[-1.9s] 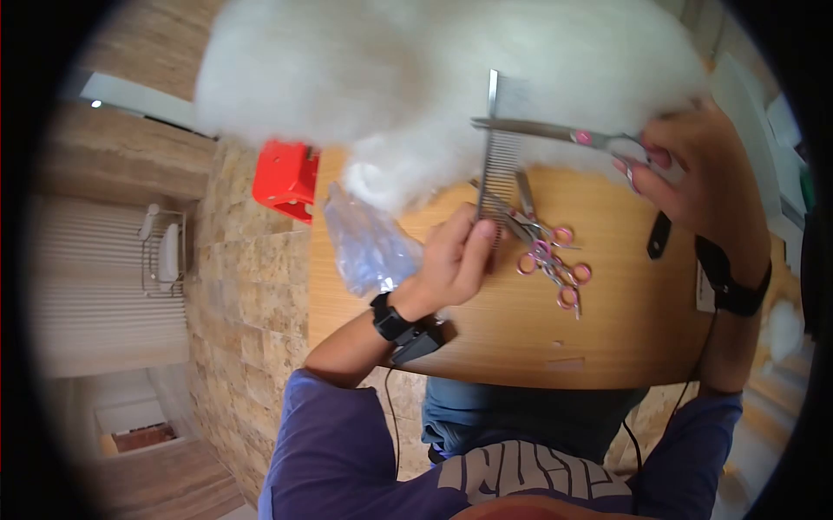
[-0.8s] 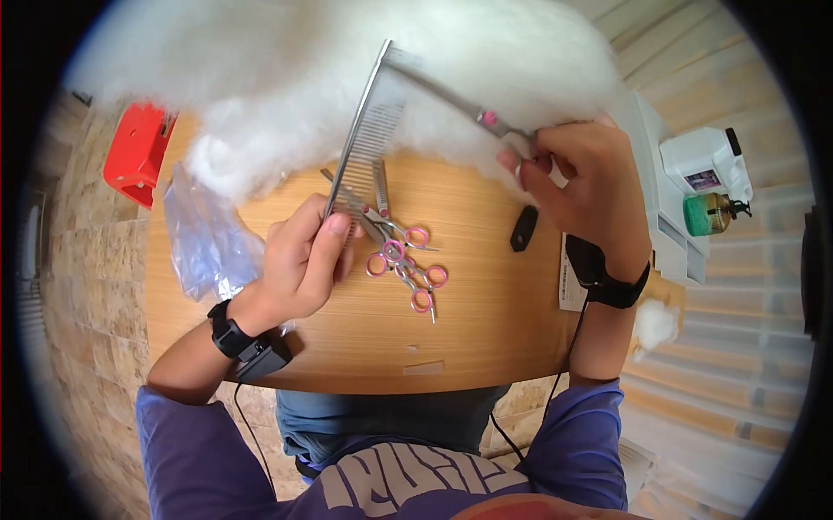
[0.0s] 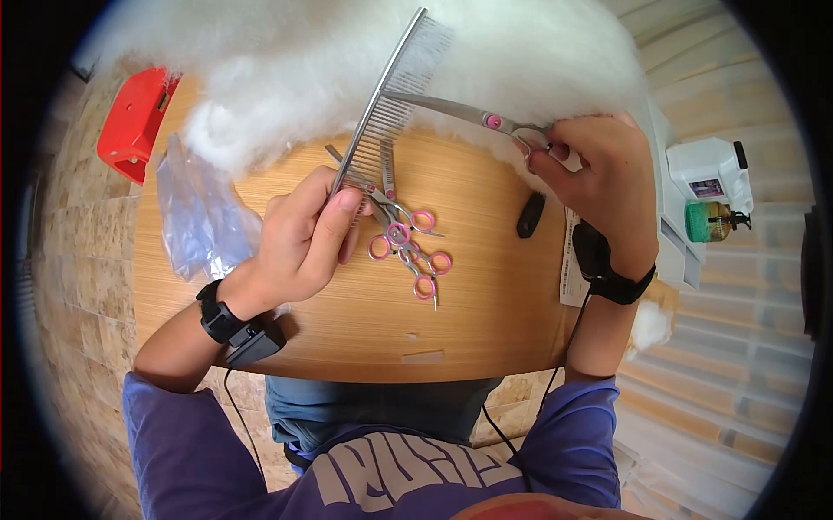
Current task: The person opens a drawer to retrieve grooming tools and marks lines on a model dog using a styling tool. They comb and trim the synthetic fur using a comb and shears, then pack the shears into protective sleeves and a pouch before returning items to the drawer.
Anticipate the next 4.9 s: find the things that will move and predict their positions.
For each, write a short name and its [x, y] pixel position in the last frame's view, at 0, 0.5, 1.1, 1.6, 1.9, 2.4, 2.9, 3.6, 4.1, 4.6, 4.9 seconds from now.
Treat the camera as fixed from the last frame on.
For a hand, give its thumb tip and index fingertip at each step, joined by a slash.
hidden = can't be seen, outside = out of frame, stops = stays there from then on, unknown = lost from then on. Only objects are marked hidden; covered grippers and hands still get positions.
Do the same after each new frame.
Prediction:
curved shears with pink pivot: [489, 120] [502, 108] [509, 105] [503, 117] [509, 100] [505, 123] [504, 106] [514, 103] [486, 138] [494, 106] [497, 111]
right hand: [534, 157]/[563, 153] [549, 151]/[585, 155] [556, 158]/[593, 158] [553, 166]/[588, 163] [552, 160]/[590, 164] [546, 180]/[586, 171] [550, 158]/[585, 172] [546, 158]/[586, 172] [526, 185]/[560, 173] [526, 165]/[562, 155] [529, 164]/[564, 173]

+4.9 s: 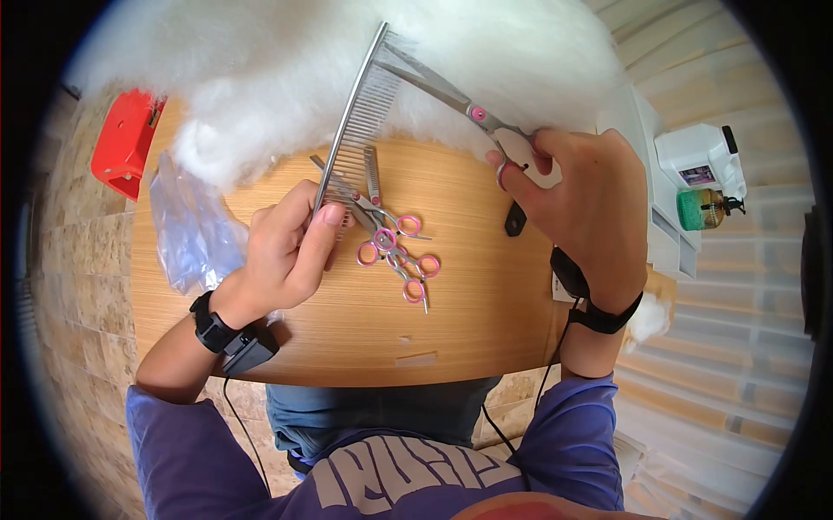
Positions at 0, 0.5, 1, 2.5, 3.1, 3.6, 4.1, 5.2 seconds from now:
curved shears with pink pivot: [474, 112] [458, 118] [442, 129] [471, 118] [455, 152] [465, 119] [469, 119] [467, 126]
right hand: [508, 162]/[545, 168] [497, 174]/[540, 180] [496, 188]/[535, 172] [512, 168]/[548, 175] [512, 198]/[541, 162] [507, 174]/[545, 155] stops

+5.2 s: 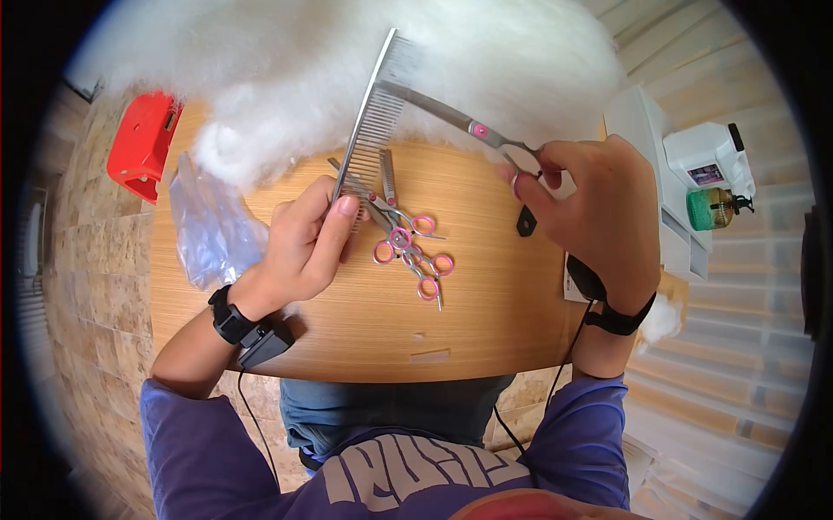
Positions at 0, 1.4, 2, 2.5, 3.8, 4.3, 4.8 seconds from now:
right hand: [518, 175]/[560, 178] [515, 172]/[555, 182] [524, 191]/[554, 182] [521, 175]/[562, 177] [530, 168]/[562, 165] [529, 162]/[560, 165] [541, 171]/[569, 148]

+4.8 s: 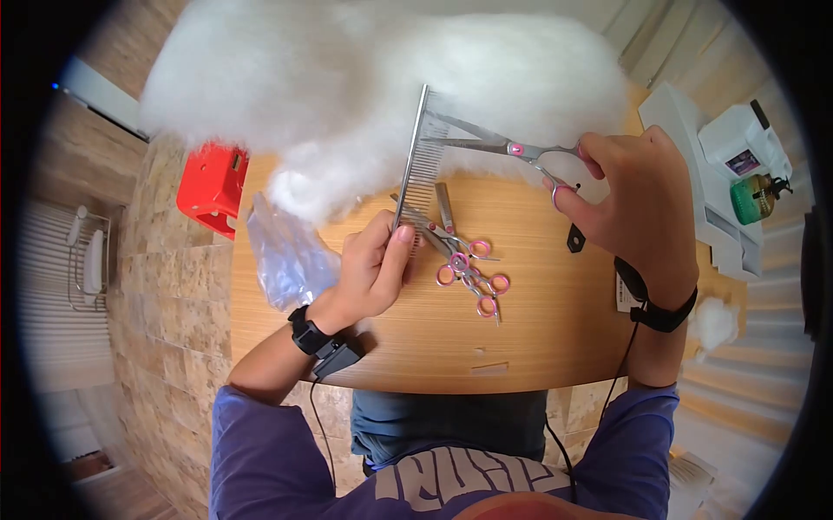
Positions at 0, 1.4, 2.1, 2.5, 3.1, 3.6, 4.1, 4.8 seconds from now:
curved shears with pink pivot: [513, 149] [510, 141] [508, 147] [501, 165] [506, 144] [505, 146] [496, 169] [507, 140]
right hand: [569, 190]/[591, 164] [560, 180]/[585, 162] [557, 189]/[586, 179] [558, 193]/[586, 186] [559, 188]/[587, 167] [565, 189]/[595, 184] [551, 198]/[582, 191] [544, 187]/[588, 175]

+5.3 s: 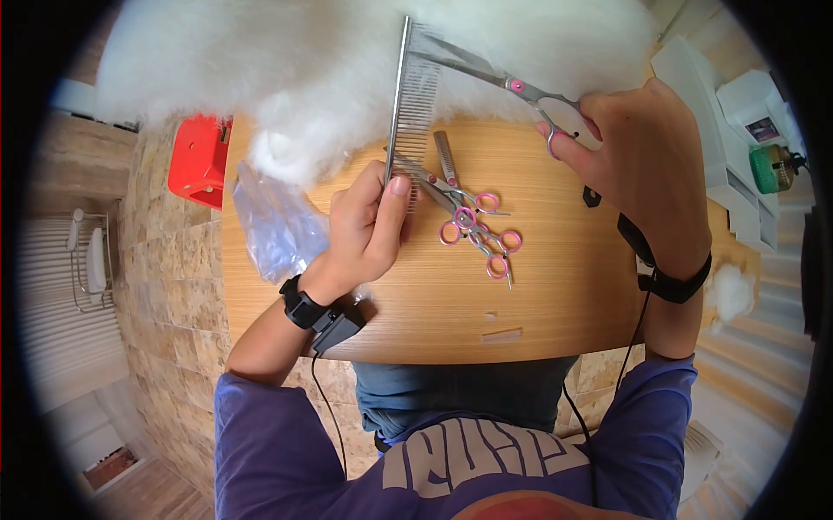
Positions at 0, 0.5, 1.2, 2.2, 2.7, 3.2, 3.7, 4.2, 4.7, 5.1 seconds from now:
curved shears with pink pivot: [514, 86] [505, 100] [508, 78] [503, 83] [514, 92] [510, 86] [503, 88] [513, 80] [505, 96] [510, 94]
right hand: [563, 134]/[615, 140] [556, 139]/[606, 143] [554, 134]/[602, 127] [557, 135]/[581, 111] [565, 138]/[603, 120] [565, 122]/[599, 120] [559, 135]/[583, 111] [564, 122]/[598, 117] [561, 136]/[593, 125] [576, 130]/[609, 134]

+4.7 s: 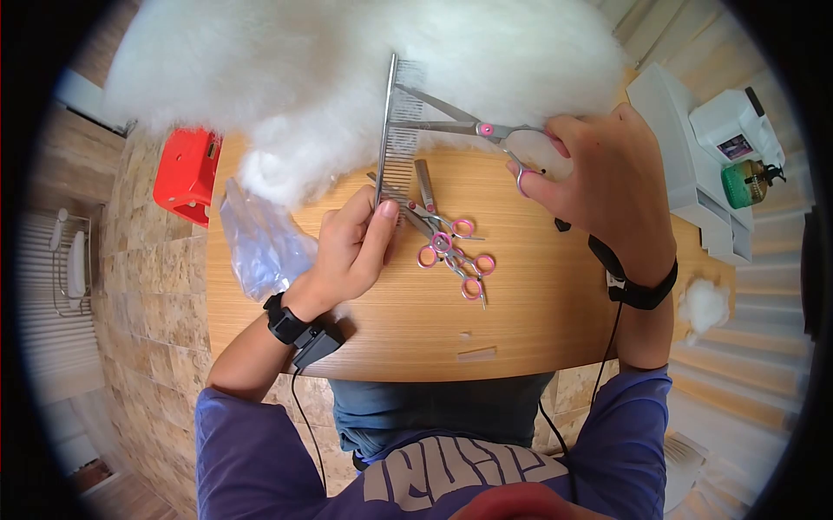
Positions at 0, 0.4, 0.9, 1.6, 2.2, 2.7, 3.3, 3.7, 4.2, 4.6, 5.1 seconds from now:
metal grooming comb: [401, 139] [401, 138] [402, 137] [333, 137] [373, 127] [404, 150] stops
curved shears with pink pivot: [483, 129] [488, 126] [482, 134] [497, 81] [469, 183] [478, 114] [508, 117] [507, 114] [521, 115] [515, 117] [504, 135]
right hand: [533, 165]/[563, 155] [547, 160]/[577, 162] [532, 174]/[561, 167] [531, 142]/[571, 158] [538, 186]/[556, 174] [541, 165]/[579, 163] [574, 150]/[598, 128] [578, 146]/[600, 141] [589, 161]/[608, 128] [586, 155]/[606, 145] [580, 165]/[600, 138]

